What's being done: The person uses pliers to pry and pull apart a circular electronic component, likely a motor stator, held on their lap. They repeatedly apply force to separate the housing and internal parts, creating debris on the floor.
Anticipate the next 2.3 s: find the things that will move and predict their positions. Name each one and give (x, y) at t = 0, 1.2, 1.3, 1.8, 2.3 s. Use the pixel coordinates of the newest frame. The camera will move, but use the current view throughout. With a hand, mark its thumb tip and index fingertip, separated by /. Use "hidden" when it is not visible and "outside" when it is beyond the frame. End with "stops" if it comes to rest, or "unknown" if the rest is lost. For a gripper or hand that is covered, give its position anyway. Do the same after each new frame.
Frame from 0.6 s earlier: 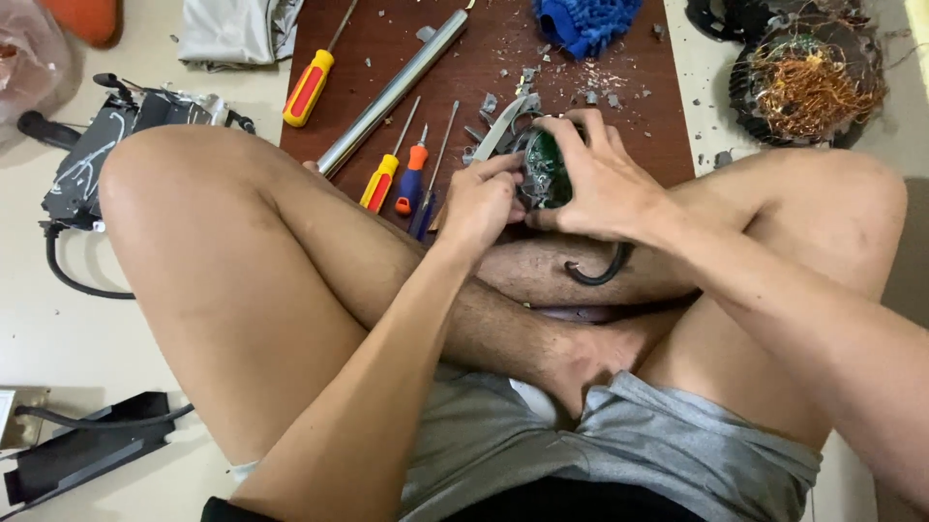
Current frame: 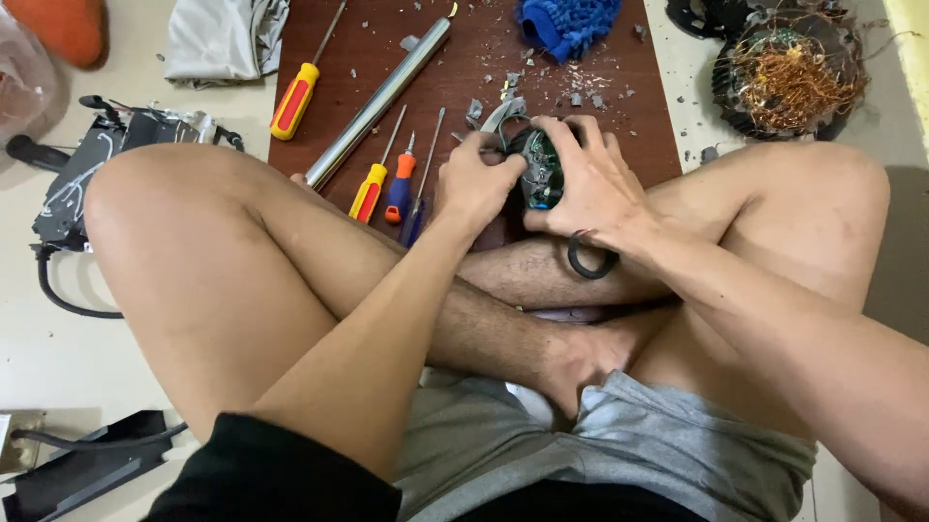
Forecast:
round dark green motor component with black cable: (539, 168) (539, 168) (543, 169) (530, 182) (529, 186)
left hand: (519, 160)/(496, 141) (515, 177)/(516, 140) (520, 179)/(520, 143) (508, 184)/(505, 151) (507, 198)/(498, 168)
right hand: (517, 220)/(544, 122) (518, 222)/(519, 132) (528, 224)/(526, 134) (541, 230)/(519, 151) (542, 231)/(518, 157)

